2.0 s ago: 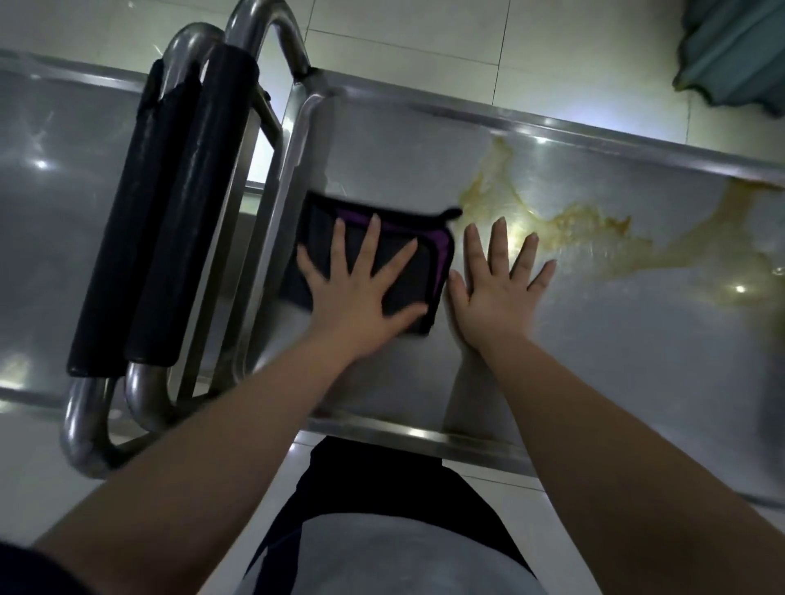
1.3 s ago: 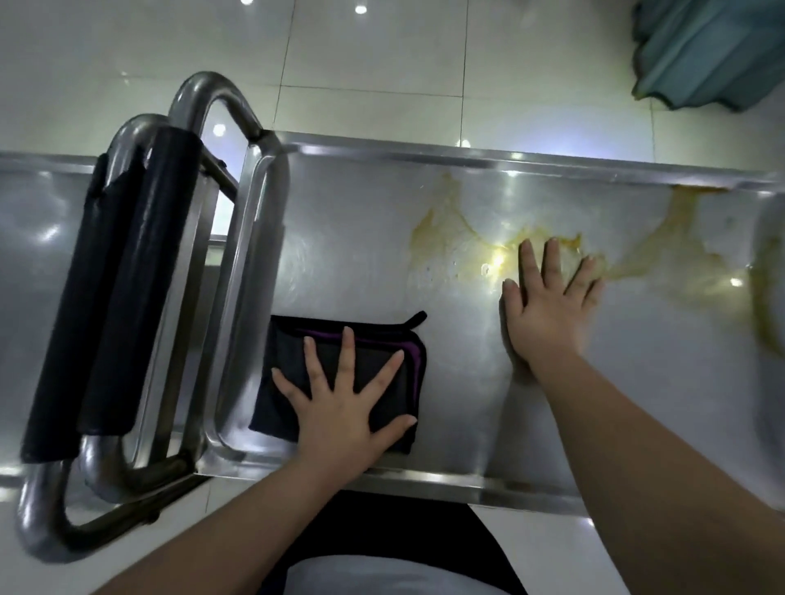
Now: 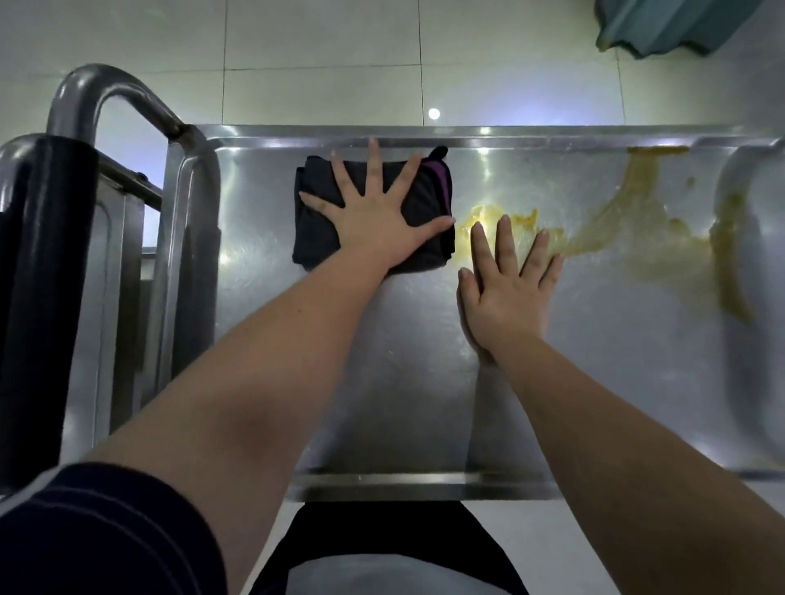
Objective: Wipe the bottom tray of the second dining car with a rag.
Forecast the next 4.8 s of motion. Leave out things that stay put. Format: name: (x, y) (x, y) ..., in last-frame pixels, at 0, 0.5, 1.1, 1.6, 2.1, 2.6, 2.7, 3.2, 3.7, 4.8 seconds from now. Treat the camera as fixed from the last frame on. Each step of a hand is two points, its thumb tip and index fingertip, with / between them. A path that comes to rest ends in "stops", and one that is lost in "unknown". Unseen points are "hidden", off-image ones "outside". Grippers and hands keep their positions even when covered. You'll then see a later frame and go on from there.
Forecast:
dark gray rag with purple trim: (373, 212) (371, 392) (312, 430) (368, 418) (328, 427) (246, 427) (290, 423) (233, 420) (241, 403) (250, 204)
left hand: (456, 213)/(412, 150) (448, 418)/(421, 343) (382, 440)/(344, 368) (453, 446)/(418, 366) (415, 442)/(362, 365) (324, 430)/(268, 360) (377, 431)/(325, 356) (307, 422)/(256, 357) (323, 400)/(270, 335) (319, 200)/(273, 148)
right hand: (468, 269)/(484, 227) (470, 269)/(484, 227) (455, 357)/(460, 312) (457, 350)/(463, 307) (454, 350)/(461, 304) (454, 354)/(459, 307) (453, 355)/(460, 308) (452, 354)/(454, 310) (443, 298)/(455, 258) (442, 294)/(454, 252)

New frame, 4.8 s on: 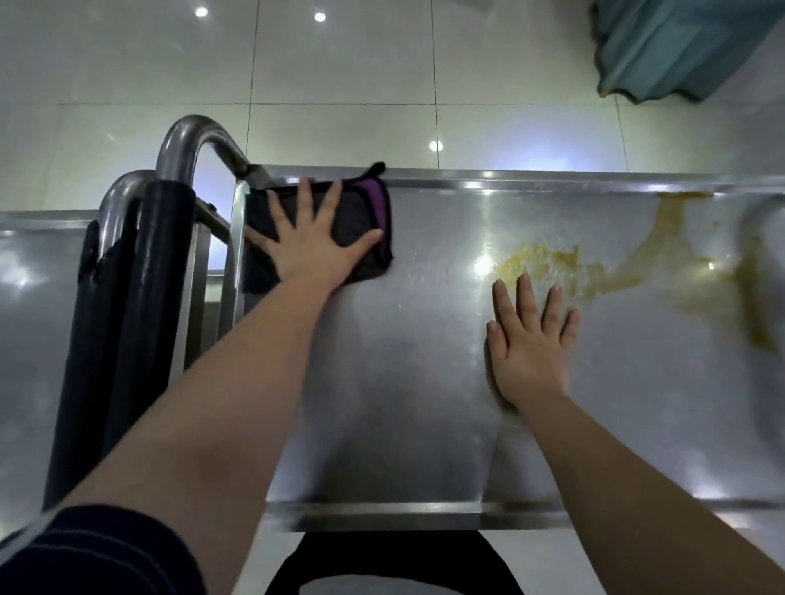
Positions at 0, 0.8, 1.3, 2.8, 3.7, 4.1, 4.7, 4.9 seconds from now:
dark gray rag with purple trim: (316, 234) (447, 229) (586, 235) (581, 288) (590, 360) (478, 378) (621, 409) (473, 425)
left hand: (383, 232)/(338, 183) (375, 211)/(366, 173) (374, 220)/(371, 184) (421, 269)/(409, 229) (416, 272)/(409, 235) (403, 315)/(412, 278) (407, 338)/(405, 295) (402, 340)/(402, 299)
right hand: (496, 321)/(506, 281) (434, 232)/(451, 193) (544, 215)/(570, 189) (538, 284)/(565, 241) (533, 346)/(573, 311) (419, 377)/(450, 325) (564, 386)/(603, 345) (409, 431)/(437, 373)

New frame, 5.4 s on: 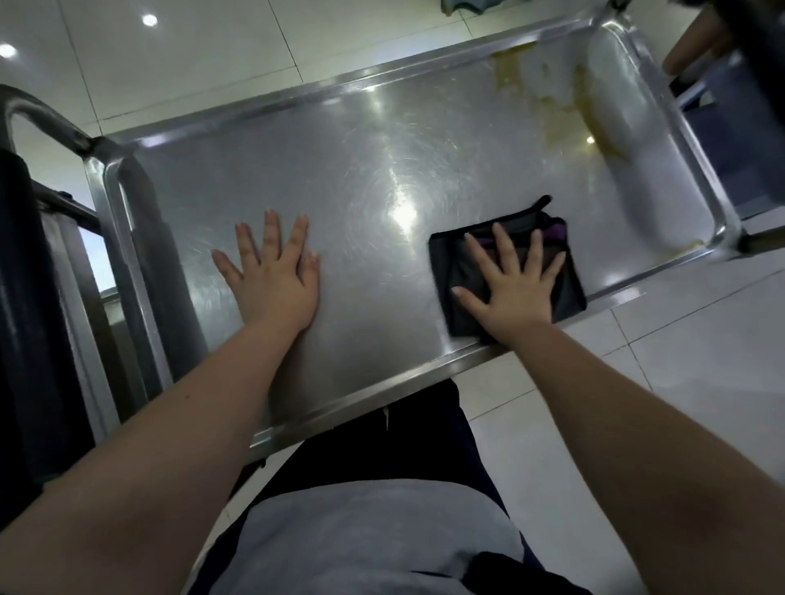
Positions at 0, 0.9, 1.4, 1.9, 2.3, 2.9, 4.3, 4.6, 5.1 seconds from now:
dark gray rag with purple trim: (507, 276) (520, 265) (523, 253) (662, 186) (549, 227) (554, 213) (528, 116) (526, 103) (453, 125)
left hand: (311, 253)/(297, 218) (421, 204)/(407, 169) (444, 203)/(425, 171) (441, 204)/(425, 172) (443, 200)/(425, 170) (443, 203)/(423, 173) (443, 200)/(407, 163) (441, 204)/(397, 168) (433, 209)/(390, 174)
right hand: (455, 286)/(473, 233) (484, 279)/(482, 229) (483, 281)/(473, 230) (619, 190)/(629, 147) (514, 251)/(508, 203) (512, 238)/(508, 186) (481, 111)/(496, 76) (491, 116)/(489, 75) (424, 152)/(407, 114)

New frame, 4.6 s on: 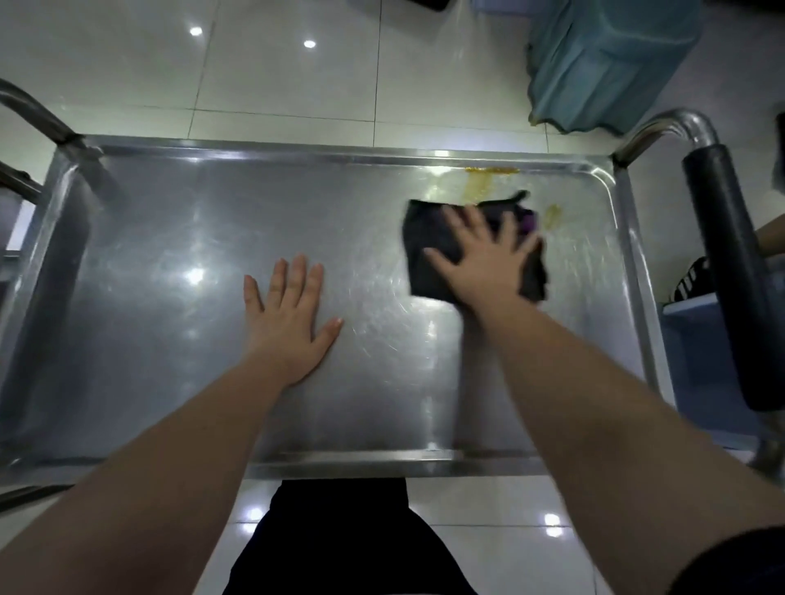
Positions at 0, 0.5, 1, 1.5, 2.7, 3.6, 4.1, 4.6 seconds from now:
dark gray rag with purple trim: (475, 250) (389, 244) (549, 243) (548, 241) (433, 211) (412, 226) (399, 381) (426, 254)
left hand: (337, 315)/(313, 263) (326, 318)/(303, 266) (324, 323)/(306, 271) (344, 216)/(327, 175) (341, 214)/(324, 172) (333, 214)/(325, 174) (329, 221)/(321, 182) (348, 222)/(337, 183)
right hand: (430, 250)/(451, 209) (340, 259)/(351, 216) (506, 225)/(540, 205) (507, 224)/(542, 203) (399, 214)/(411, 175) (367, 229)/(388, 192) (351, 391)/(370, 337) (381, 254)/(406, 216)

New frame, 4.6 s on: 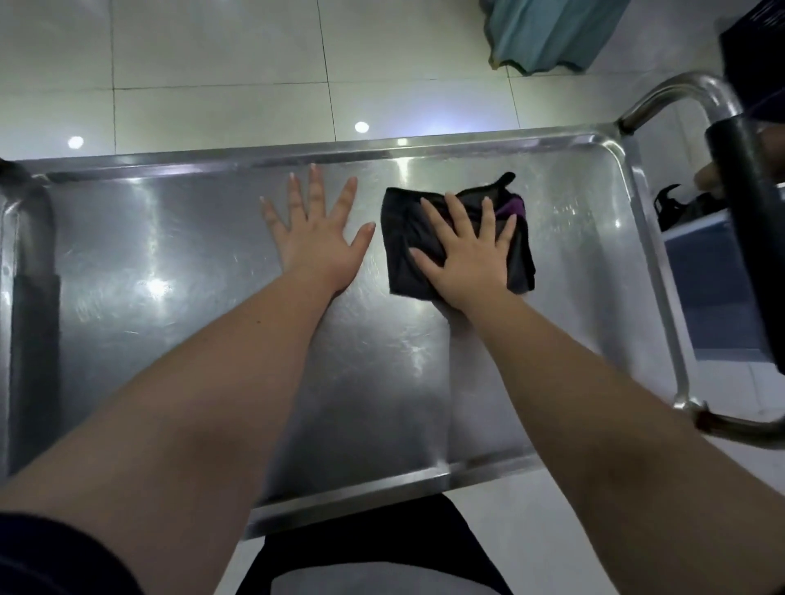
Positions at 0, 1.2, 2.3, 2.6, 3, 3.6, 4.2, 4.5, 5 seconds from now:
dark gray rag with purple trim: (457, 242) (532, 203) (574, 167) (622, 307) (556, 376) (628, 364) (398, 404) (392, 405) (388, 403)
left hand: (369, 220)/(347, 176) (455, 224)/(443, 185) (458, 225)/(444, 186) (460, 226)/(444, 187) (457, 225)/(441, 186) (460, 226)/(445, 188) (393, 295)/(398, 256) (333, 381)/(323, 360) (302, 380)/(293, 378)
right hand: (412, 249)/(427, 203) (494, 200)/(508, 157) (537, 163)/(548, 126) (586, 318)/(590, 273) (516, 403)/(513, 342) (580, 374)/(590, 322) (367, 417)/(360, 364) (427, 355)/(421, 324) (394, 328)/(395, 321)

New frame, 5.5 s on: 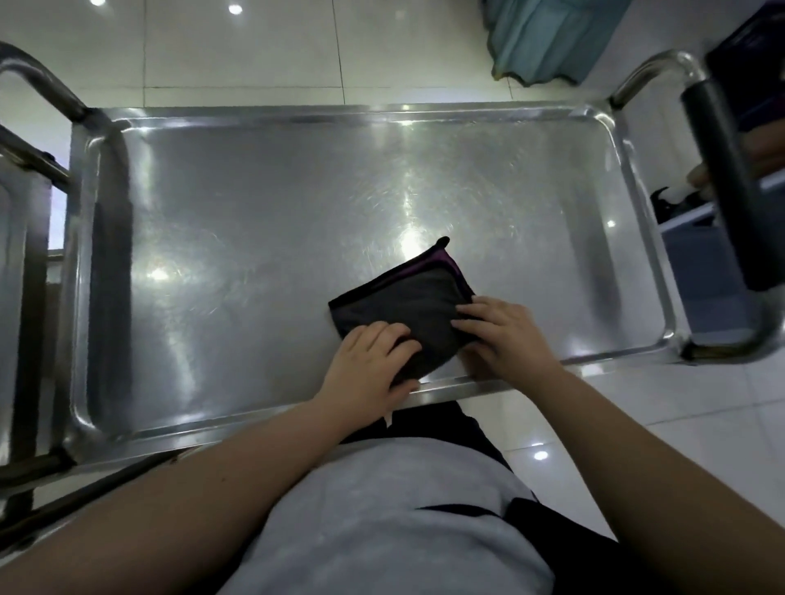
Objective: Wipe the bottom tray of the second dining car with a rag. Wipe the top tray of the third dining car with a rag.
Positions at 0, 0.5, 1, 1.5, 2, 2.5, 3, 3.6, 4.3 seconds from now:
dark gray rag with purple trim: (407, 312) (432, 287) (555, 380) (548, 510) (496, 523) (474, 409) (475, 320) (472, 348) (513, 333)
left hand: (412, 390)/(408, 352) (392, 297)/(389, 283) (504, 380)/(487, 348) (487, 513)/(483, 500) (446, 516)/(441, 498) (447, 398)/(444, 384) (460, 309)/(452, 303) (447, 350)/(444, 339) (435, 312)/(433, 290)
right hand: (470, 352)/(458, 332) (476, 268)/(469, 267) (607, 353)/(615, 334) (587, 493)/(593, 488) (532, 512)/(532, 506) (502, 401)/(502, 394) (509, 300)/(512, 288) (491, 349)/(492, 343) (483, 330)/(494, 303)

